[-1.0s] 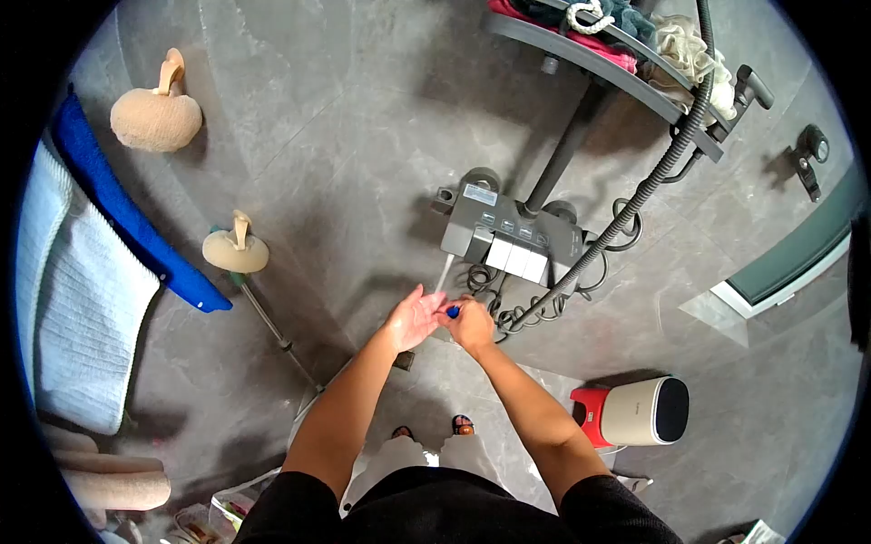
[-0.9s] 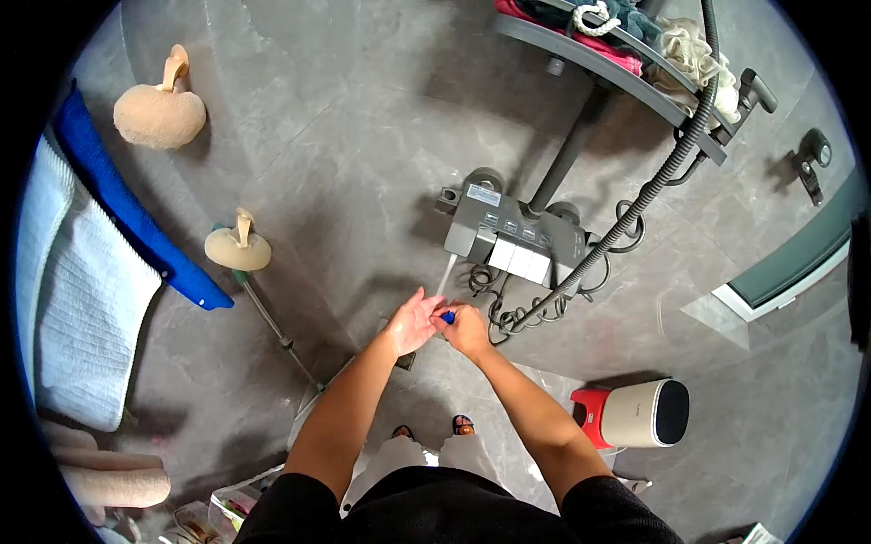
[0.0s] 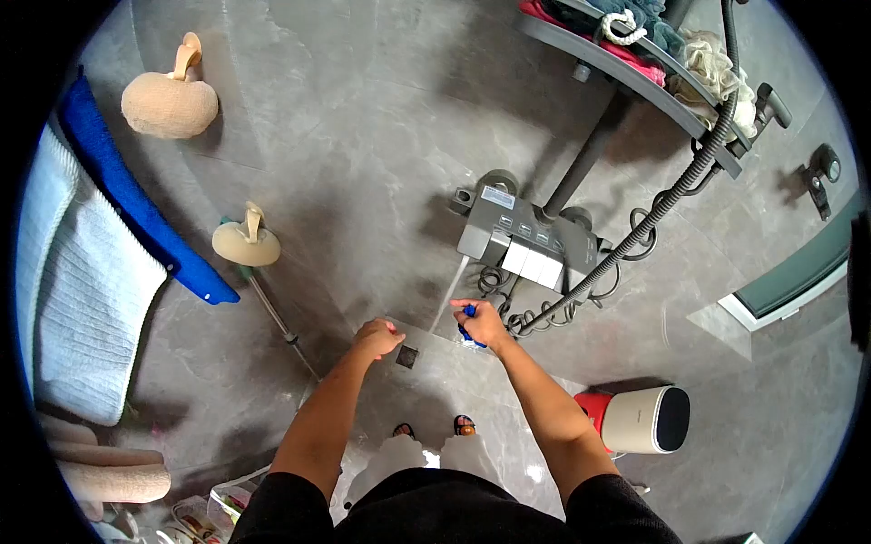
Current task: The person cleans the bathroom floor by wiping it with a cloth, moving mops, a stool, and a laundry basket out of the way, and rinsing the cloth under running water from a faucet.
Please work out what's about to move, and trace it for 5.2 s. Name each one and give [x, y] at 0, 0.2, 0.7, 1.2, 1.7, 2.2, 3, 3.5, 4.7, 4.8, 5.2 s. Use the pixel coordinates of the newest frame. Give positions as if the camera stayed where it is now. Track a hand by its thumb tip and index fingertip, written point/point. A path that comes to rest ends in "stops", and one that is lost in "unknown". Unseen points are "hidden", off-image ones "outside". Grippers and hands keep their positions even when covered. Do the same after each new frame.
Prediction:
small blue cloth: [470, 326] [466, 323] [457, 301] [438, 290] [445, 300] [446, 302] [449, 306] [449, 295] [440, 327] [439, 329] [471, 323]
left hand: [402, 335]/[395, 335] [408, 323]/[404, 319] [451, 287]/[461, 287] [431, 284]/[444, 284] [436, 267]/[443, 286] [442, 284]/[457, 283] [438, 273]/[451, 288] [461, 278]/[459, 280] [438, 329]/[443, 309] [435, 331]/[440, 309] [484, 339]/[470, 317]
right hand: [455, 315]/[453, 309] [451, 309]/[449, 306] [459, 283]/[451, 284] [442, 292]/[440, 283] [468, 293]/[465, 279] [448, 280]/[450, 271] [484, 298]/[475, 293] [484, 288]/[482, 266] [442, 338]/[449, 333] [438, 338]/[443, 333] [531, 331]/[527, 333]

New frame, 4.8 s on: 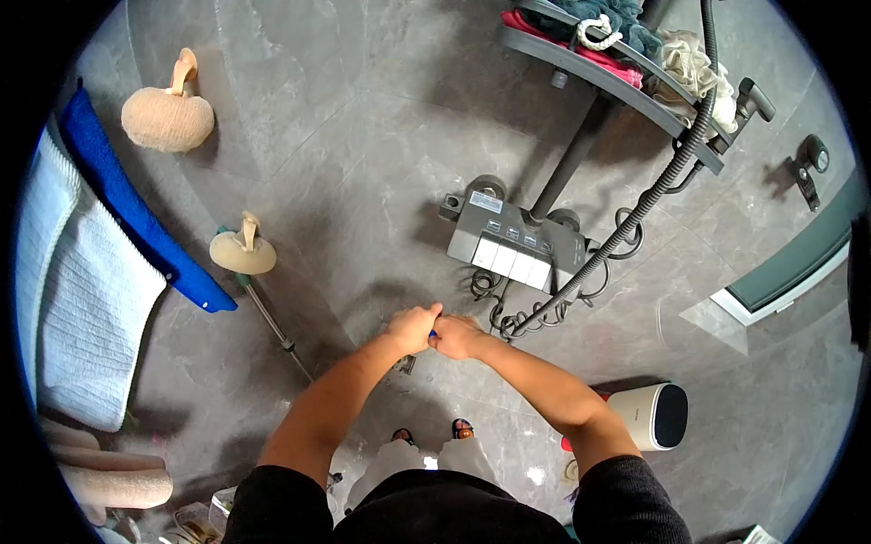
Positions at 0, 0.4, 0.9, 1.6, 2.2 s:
small blue cloth: [433, 332] [464, 325] [506, 329] [459, 427] [418, 536]
left hand: [428, 334]/[433, 313] [476, 341]/[463, 320] [521, 340]/[511, 319] [428, 449]/[435, 442] outside
right hand: [432, 341]/[436, 336] [522, 331]/[519, 334] [574, 313]/[573, 307] [482, 393]/[468, 390] [418, 495]/[411, 493]

